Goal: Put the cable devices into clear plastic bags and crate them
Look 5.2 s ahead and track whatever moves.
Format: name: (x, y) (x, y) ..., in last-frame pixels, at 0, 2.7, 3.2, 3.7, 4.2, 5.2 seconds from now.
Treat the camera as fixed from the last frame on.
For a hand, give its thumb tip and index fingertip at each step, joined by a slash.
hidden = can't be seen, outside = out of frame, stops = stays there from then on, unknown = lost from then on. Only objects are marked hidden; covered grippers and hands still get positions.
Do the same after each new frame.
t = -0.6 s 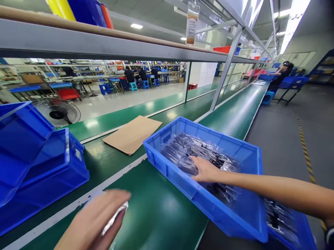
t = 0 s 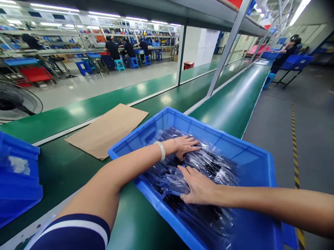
left hand: (182, 160)/(201, 150) outside outside outside outside outside
right hand: (184, 198)/(179, 166) outside outside outside outside outside

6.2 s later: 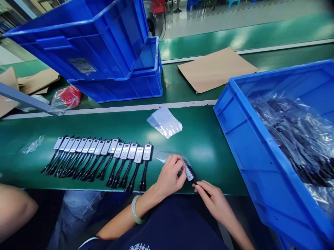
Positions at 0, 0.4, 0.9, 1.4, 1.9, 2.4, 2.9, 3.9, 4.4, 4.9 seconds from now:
silver and black cable device: (190, 176) (182, 166) (180, 169) (186, 170) (218, 145) (224, 147) stops
silver and black cable device: (147, 158) (147, 158) (147, 158) (147, 158) (147, 158) (153, 156) (186, 151) (183, 151) (188, 149) (181, 146)
clear plastic bag: (170, 159) (172, 159) (179, 169) (185, 170) (217, 141) (231, 145) stops
clear plastic bag: hidden hidden hidden hidden hidden hidden hidden (153, 131) (151, 135) (161, 149)
left hand: (183, 169)/(184, 171) (190, 177)/(191, 178) (178, 168)/(184, 158) (179, 162)/(178, 165) (148, 172)/(142, 176) (155, 169)/(153, 173) (170, 134)/(171, 135) (169, 136)/(171, 137) (168, 142)/(169, 144) (179, 160)/(180, 158)
right hand: (196, 186)/(196, 194) (193, 176)/(194, 163) (189, 177)/(183, 171) (191, 173)/(190, 167) (225, 150)/(225, 150) (169, 172)/(165, 170) (189, 164)/(182, 163) (184, 165)/(183, 165) (189, 160)/(185, 161) (180, 157)/(178, 158)

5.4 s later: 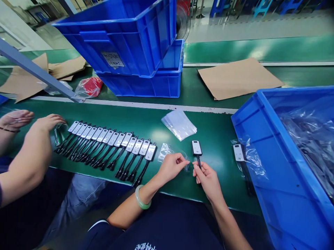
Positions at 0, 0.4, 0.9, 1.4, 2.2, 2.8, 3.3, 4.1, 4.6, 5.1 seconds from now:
silver and black cable device: (197, 153) (201, 152) (212, 170) (197, 177) (193, 169) (191, 163) (189, 172) (198, 168) (199, 167) (211, 174)
clear plastic bag: (171, 156) (184, 158) (181, 147) (192, 158) (187, 156) (188, 157) (191, 176) (197, 168) (199, 167) (211, 174)
left hand: (189, 162)/(184, 166) (188, 162)/(188, 165) (194, 160)/(192, 163) (191, 162)/(191, 165) (191, 165)/(190, 168) (203, 187)/(203, 187) (188, 168)/(190, 170) (194, 168)/(197, 161) (197, 164)/(203, 153) (215, 173)/(215, 169)
right hand: (194, 165)/(192, 164) (199, 163)/(197, 165) (217, 190)/(209, 185) (207, 193)/(203, 199) (201, 185)/(193, 184) (200, 180)/(195, 171) (207, 184)/(198, 177) (210, 174)/(209, 173) (211, 176)/(214, 179) (221, 180)/(220, 179)

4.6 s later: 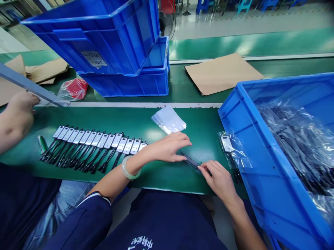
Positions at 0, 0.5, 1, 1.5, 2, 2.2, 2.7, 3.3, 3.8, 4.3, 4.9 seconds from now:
silver and black cable device: (189, 160) (201, 166) (207, 168) (232, 160) (228, 146) stops
silver and black cable device: (142, 148) (142, 148) (142, 148) (142, 148) (142, 148) (135, 155) (186, 151) (194, 144) (192, 136) (196, 145) (202, 172)
clear plastic bag: (189, 160) (201, 166) (204, 166) (237, 159) (235, 150) stops
clear plastic bag: hidden hidden hidden hidden hidden hidden (169, 121) (170, 123) (175, 131) (181, 145) (183, 150)
left hand: (186, 157)/(191, 146) (203, 164)/(204, 161) (212, 168)/(208, 168) (241, 156)/(241, 154) (139, 169)/(136, 170) (140, 171)/(140, 174) (174, 138)/(173, 136) (170, 135)/(169, 138) (182, 149)/(175, 151) (179, 148)/(178, 150) (187, 157)/(186, 160)
right hand: (200, 168)/(203, 170) (210, 171)/(209, 169) (210, 173)/(209, 172) (234, 168)/(235, 160) (171, 172)/(168, 169) (154, 175)/(151, 171) (188, 162)/(184, 158) (191, 157)/(186, 155) (183, 147)/(182, 147) (191, 154)/(190, 156) (205, 185)/(200, 192)

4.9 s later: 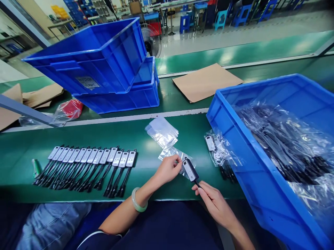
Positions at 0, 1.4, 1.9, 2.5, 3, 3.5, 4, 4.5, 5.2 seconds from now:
silver and black cable device: (193, 176) (184, 172) (189, 172) (212, 148) stops
silver and black cable device: (129, 164) (129, 164) (129, 164) (129, 164) (131, 165) (157, 161) (187, 168) (179, 169) (182, 170)
clear plastic bag: (176, 157) (183, 172) (188, 172) (216, 143) (218, 149) stops
clear plastic bag: hidden (192, 174) (189, 173) (186, 171) (166, 169) (159, 172) (159, 161) (160, 166) (166, 157)
left hand: (181, 163)/(181, 167) (181, 172)/(185, 167) (186, 168)/(187, 171) (173, 158)/(173, 161) (124, 182)/(122, 186) (156, 195)/(159, 188) (157, 179)/(161, 180) (175, 183)/(172, 188) (166, 171)/(165, 175)
right hand: (199, 190)/(196, 197) (190, 181)/(184, 176) (190, 177)/(190, 169) (208, 152)/(210, 145) (173, 164)/(176, 159) (159, 169)/(155, 173) (189, 180)/(185, 182) (175, 182)/(174, 179) (181, 181)/(180, 185)

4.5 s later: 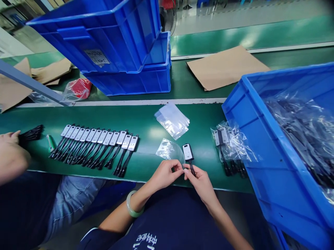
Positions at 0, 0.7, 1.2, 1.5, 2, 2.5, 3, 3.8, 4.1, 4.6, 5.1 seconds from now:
silver and black cable device: (189, 158) (192, 159) (198, 179) (198, 181) (197, 170) (192, 162) (187, 157) (180, 160) (182, 159) (196, 152) (242, 143)
clear plastic bag: (170, 152) (178, 145) (180, 149) (184, 148) (191, 156) (185, 153) (181, 152) (181, 163) (186, 162) (194, 149) (240, 137)
left hand: (184, 170)/(180, 174) (175, 158)/(174, 161) (186, 165)/(189, 168) (191, 161)/(189, 165) (192, 165)/(189, 168) (188, 161)/(185, 165) (189, 163)/(185, 167) (177, 156)/(181, 144) (178, 149)/(176, 154) (157, 130)/(155, 133) (191, 140)/(202, 133)
right hand: (185, 170)/(182, 166) (190, 169)/(188, 173) (204, 194)/(204, 205) (205, 195)/(204, 203) (200, 180)/(196, 184) (196, 172)/(197, 159) (192, 166)/(195, 151) (189, 166)/(185, 154) (207, 167)/(197, 160) (202, 150)/(203, 155) (235, 146)/(239, 139)

